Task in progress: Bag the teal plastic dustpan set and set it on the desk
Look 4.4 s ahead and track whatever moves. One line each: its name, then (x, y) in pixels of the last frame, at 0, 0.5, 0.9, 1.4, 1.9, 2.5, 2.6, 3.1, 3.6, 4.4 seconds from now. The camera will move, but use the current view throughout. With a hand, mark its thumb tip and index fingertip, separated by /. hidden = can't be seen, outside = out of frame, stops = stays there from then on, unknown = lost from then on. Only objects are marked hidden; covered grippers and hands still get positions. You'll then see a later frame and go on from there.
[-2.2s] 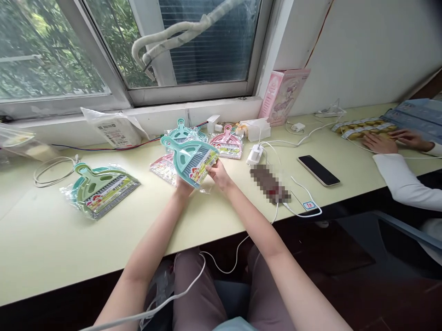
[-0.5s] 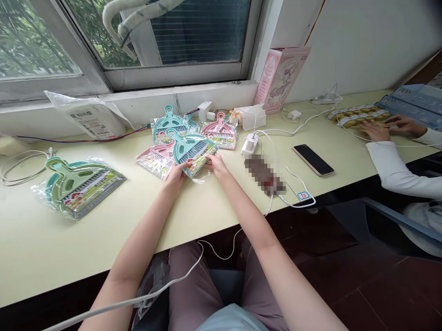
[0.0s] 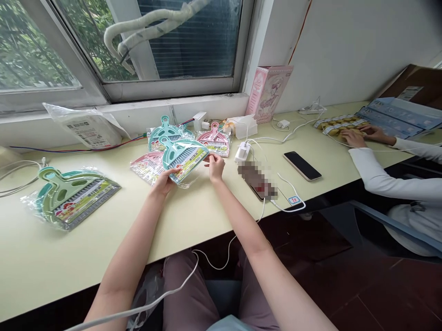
teal dustpan set in clear bag: (184, 158) (180, 157) (178, 156) (183, 157) (184, 158) (187, 159) (186, 159) (188, 159) (193, 154) (188, 153)
right hand: (210, 156)/(206, 155) (220, 154)/(214, 147) (200, 158)/(202, 145) (201, 158)/(204, 146) (201, 159)/(202, 153) (203, 157)/(204, 157) (202, 158)/(203, 157) (205, 155)/(204, 158) (211, 152)/(211, 155) (205, 152)/(205, 156)

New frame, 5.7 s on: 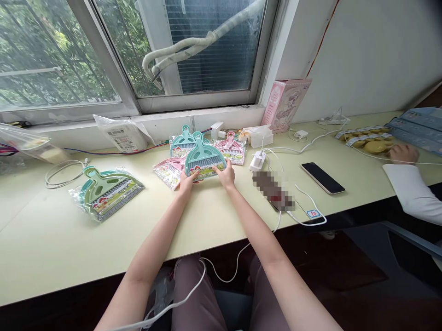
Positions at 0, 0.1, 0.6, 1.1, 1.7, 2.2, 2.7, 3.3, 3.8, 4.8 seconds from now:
teal dustpan set in clear bag: (204, 159) (205, 160) (204, 159) (205, 160) (207, 159) (204, 157) (207, 157) (187, 158) (103, 198) (109, 183)
left hand: (200, 170)/(195, 168) (197, 168)/(195, 168) (193, 167)/(193, 168) (192, 166)/(194, 168) (196, 168)/(198, 167) (193, 167)/(194, 168) (199, 170)/(199, 168) (182, 167)/(178, 167) (101, 213)/(93, 219) (127, 183)/(118, 170)
right hand: (213, 167)/(222, 161) (216, 165)/(222, 161) (222, 162)/(221, 161) (224, 161)/(222, 162) (229, 160)/(226, 161) (222, 161)/(225, 157) (209, 168)/(222, 153) (213, 167)/(220, 153) (208, 177)/(208, 167) (208, 174)/(208, 162)

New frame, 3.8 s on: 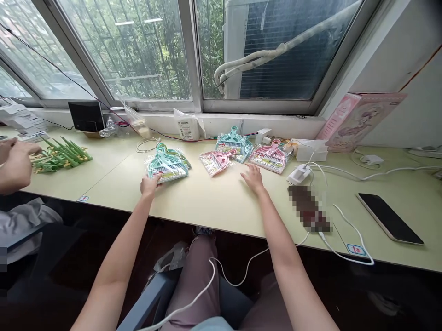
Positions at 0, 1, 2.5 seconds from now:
teal dustpan set in clear bag: (166, 165) (172, 156) (169, 158)
pink dustpan set in clear bag: (215, 162) (215, 162) (237, 159)
left hand: (163, 174)/(157, 176) (181, 159)/(178, 149) (231, 157)/(231, 154)
right hand: (242, 173)/(245, 164) (243, 170)/(247, 160) (247, 164)/(246, 157)

